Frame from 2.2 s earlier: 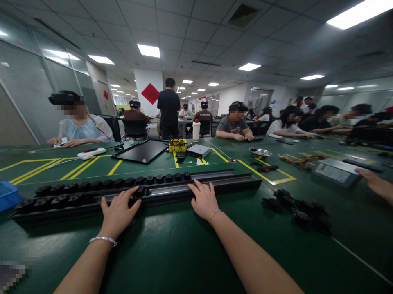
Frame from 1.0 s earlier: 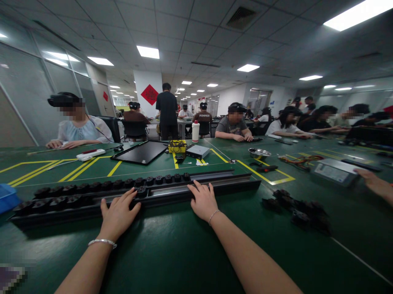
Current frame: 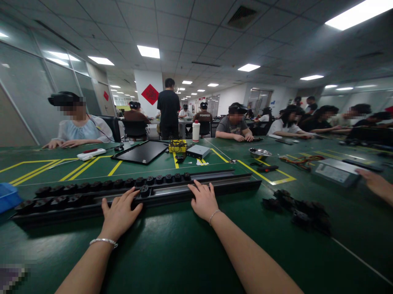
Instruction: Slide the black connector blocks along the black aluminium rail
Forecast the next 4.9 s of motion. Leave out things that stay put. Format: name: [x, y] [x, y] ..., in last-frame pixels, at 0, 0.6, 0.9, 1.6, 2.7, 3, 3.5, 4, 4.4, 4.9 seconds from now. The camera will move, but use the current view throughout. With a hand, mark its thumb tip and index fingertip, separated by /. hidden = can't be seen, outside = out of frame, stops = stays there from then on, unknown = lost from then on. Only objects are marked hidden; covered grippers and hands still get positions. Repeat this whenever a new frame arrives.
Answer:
black connector block: [145, 191] [146, 191] [146, 190] [147, 190] [148, 191] [148, 191] [149, 190] [150, 190] [152, 190] [153, 190]
left hand: [139, 202]/[139, 191] [139, 202]/[140, 192] [139, 202]/[141, 192] [140, 202]/[142, 191] [142, 203]/[143, 192] [143, 203]/[142, 192] [143, 203]/[143, 194] stops

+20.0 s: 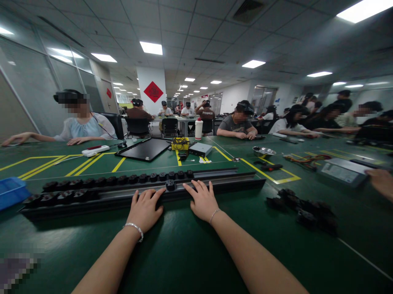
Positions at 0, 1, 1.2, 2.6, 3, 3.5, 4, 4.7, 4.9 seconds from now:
left hand: [160, 205]/[164, 189] [161, 205]/[166, 188] [162, 204]/[166, 188] [169, 204]/[169, 190] stops
right hand: [193, 202]/[184, 185] [188, 202]/[184, 185] [187, 202]/[184, 184] [183, 205]/[179, 186] [183, 204]/[178, 188] [183, 202]/[179, 188] stops

